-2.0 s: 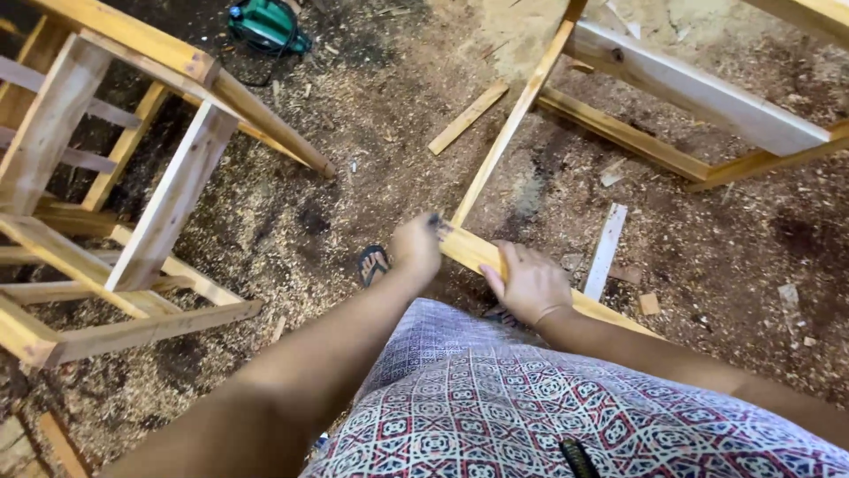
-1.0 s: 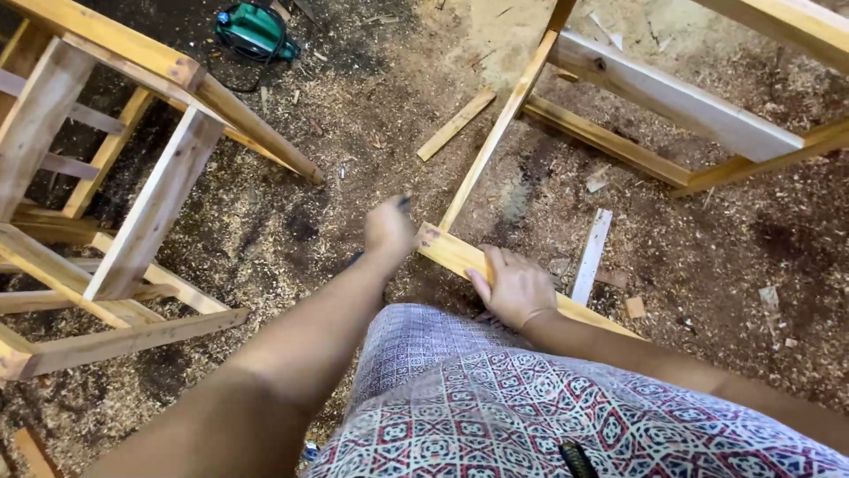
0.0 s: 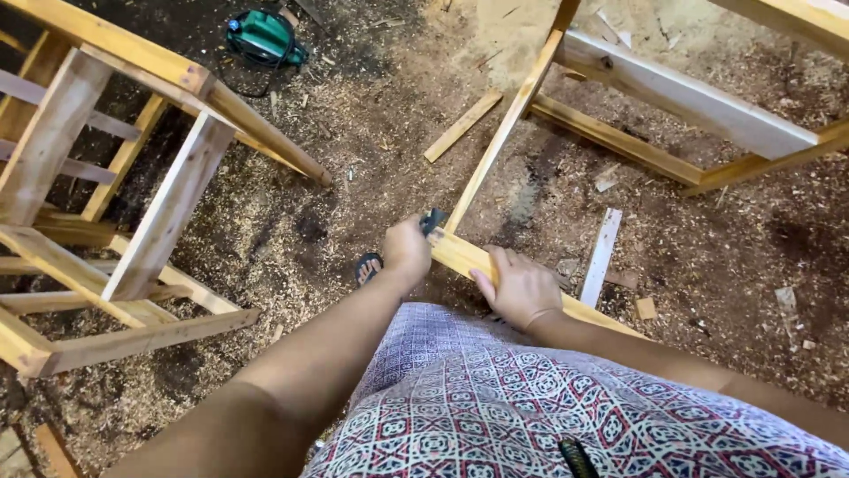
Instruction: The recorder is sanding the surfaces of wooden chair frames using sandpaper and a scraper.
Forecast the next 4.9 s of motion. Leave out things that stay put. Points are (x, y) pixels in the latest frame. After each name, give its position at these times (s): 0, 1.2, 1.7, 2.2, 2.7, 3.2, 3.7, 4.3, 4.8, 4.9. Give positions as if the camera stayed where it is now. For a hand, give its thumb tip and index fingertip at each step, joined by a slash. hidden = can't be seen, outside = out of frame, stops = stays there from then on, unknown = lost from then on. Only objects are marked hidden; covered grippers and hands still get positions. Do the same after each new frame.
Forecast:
folded dark sandpaper with yellow backing: (431, 220) (430, 219) (427, 220) (430, 221) (437, 212) (427, 218) (419, 233) (422, 230) (412, 249) (404, 245)
left hand: (418, 231)/(427, 221) (422, 230)/(429, 214) (417, 232)/(427, 219) (415, 238)/(422, 231) (430, 222)/(432, 214) (420, 230)/(429, 218) (408, 233)/(417, 225) (414, 236)/(427, 220) (401, 253)/(417, 236) (397, 247)/(409, 237)

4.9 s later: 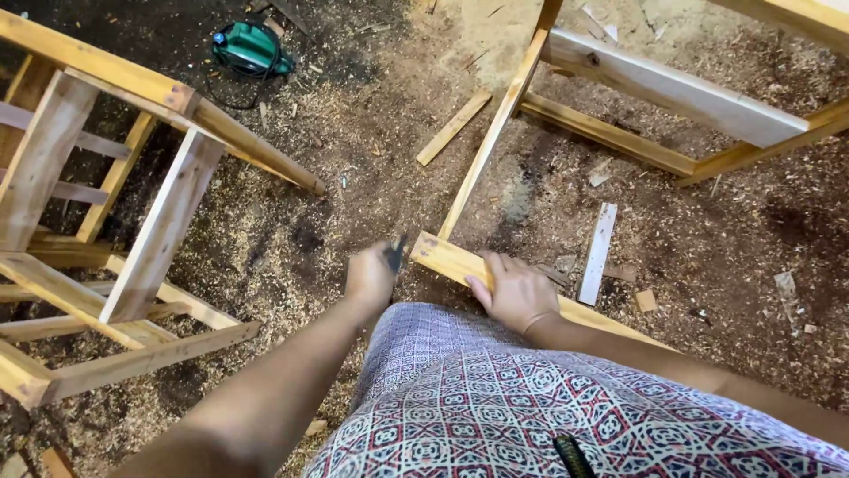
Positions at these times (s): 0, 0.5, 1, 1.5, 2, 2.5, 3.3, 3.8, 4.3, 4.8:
folded dark sandpaper with yellow backing: (397, 254) (417, 227) (421, 225) (415, 230) (411, 239) (412, 244) (415, 238) (419, 238) (401, 260) (416, 246)
left hand: (389, 257)/(402, 246) (409, 237)/(420, 228) (419, 238)/(424, 229) (412, 240)/(414, 238) (409, 243)/(414, 240) (404, 250)/(410, 244) (407, 247)/(414, 232) (405, 254)/(415, 235) (386, 266)/(399, 248) (405, 257)/(410, 243)

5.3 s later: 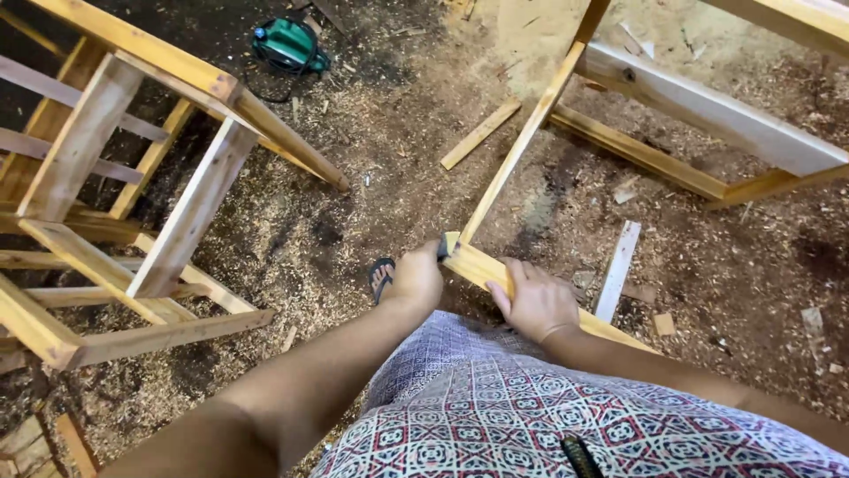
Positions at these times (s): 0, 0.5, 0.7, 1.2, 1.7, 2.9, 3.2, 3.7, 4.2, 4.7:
folded dark sandpaper with yellow backing: (447, 244) (443, 243) (453, 233) (446, 239) (449, 252) (497, 268) (525, 282) (485, 267) (472, 262) (448, 252)
left hand: (426, 260)/(443, 245) (426, 261)/(437, 248) (440, 245)/(444, 240) (436, 243)/(445, 237) (444, 269)/(448, 268) (472, 233)/(426, 234) (477, 240)/(428, 235) (477, 238)/(429, 232) (470, 227)/(434, 230) (428, 209)/(461, 244)
right hand: (492, 284)/(509, 260) (491, 283)/(507, 261) (491, 283)/(508, 262) (490, 280)/(509, 260) (489, 285)/(508, 266) (501, 275)/(504, 267) (534, 299)/(532, 290) (511, 287)/(498, 271) (492, 276)/(471, 254) (472, 270)/(450, 246)

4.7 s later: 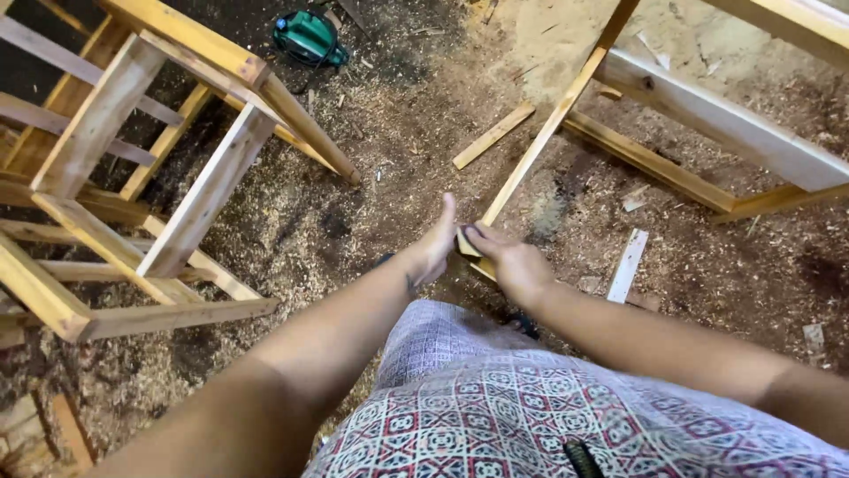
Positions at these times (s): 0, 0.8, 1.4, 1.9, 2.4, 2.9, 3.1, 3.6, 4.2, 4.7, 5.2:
folded dark sandpaper with yellow backing: (468, 242) (528, 293) (546, 304) (570, 307) (628, 358) (659, 369) (672, 362) (698, 383) (606, 333) (610, 347) (478, 280)
left hand: (451, 197)/(479, 235) (445, 200)/(472, 232) (483, 208)/(447, 212) (488, 207)/(452, 210) (526, 277)/(517, 219) (525, 286)/(514, 250) (517, 284)/(511, 254) (516, 281)/(512, 254) (494, 269)/(495, 247) (471, 257)/(491, 242) (471, 241)/(482, 228)
right hand: (491, 261)/(471, 235) (572, 309)/(523, 283) (601, 321)/(541, 289) (595, 327)/(548, 297) (633, 373)/(609, 337) (676, 393)/(661, 356) (681, 397)/(680, 353) (695, 395)/(698, 379) (610, 375)/(607, 323) (607, 356)/(595, 349) (516, 291)/(520, 288)

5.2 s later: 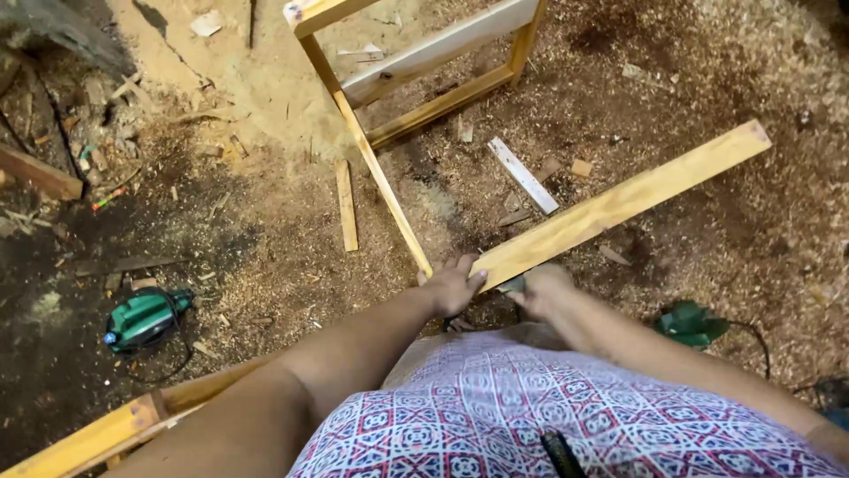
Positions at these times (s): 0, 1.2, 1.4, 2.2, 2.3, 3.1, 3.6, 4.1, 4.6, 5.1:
folded dark sandpaper with yellow backing: (512, 284) (671, 200) (609, 232) (668, 201) (647, 210) (694, 143) (695, 142) (691, 160) (693, 157) (671, 143)
left hand: (485, 273)/(473, 255) (539, 256)/(506, 242) (558, 235)/(522, 221) (563, 223)/(533, 221) (564, 222)/(532, 218) (558, 228)/(527, 225) (602, 226)/(565, 200) (625, 247)/(617, 180) (619, 245)/(619, 178) (631, 249)/(615, 178)
right hand: (542, 258)/(538, 253) (666, 188)/(653, 187) (635, 196)/(622, 193) (689, 181)/(675, 178) (676, 188)/(663, 185) (704, 143)/(696, 147) (706, 154)/(698, 144) (707, 171)/(695, 160) (709, 167)/(700, 161) (683, 160)/(672, 161)

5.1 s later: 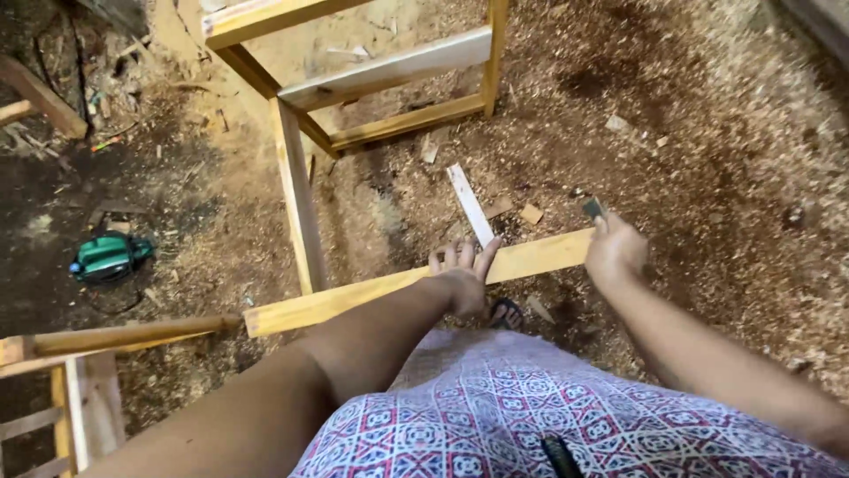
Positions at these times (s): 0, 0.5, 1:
folded dark sandpaper with yellow backing: (594, 210) (568, 219) (586, 238)
right hand: (599, 231)/(593, 229) (593, 253)/(586, 238) (588, 253)/(588, 242)

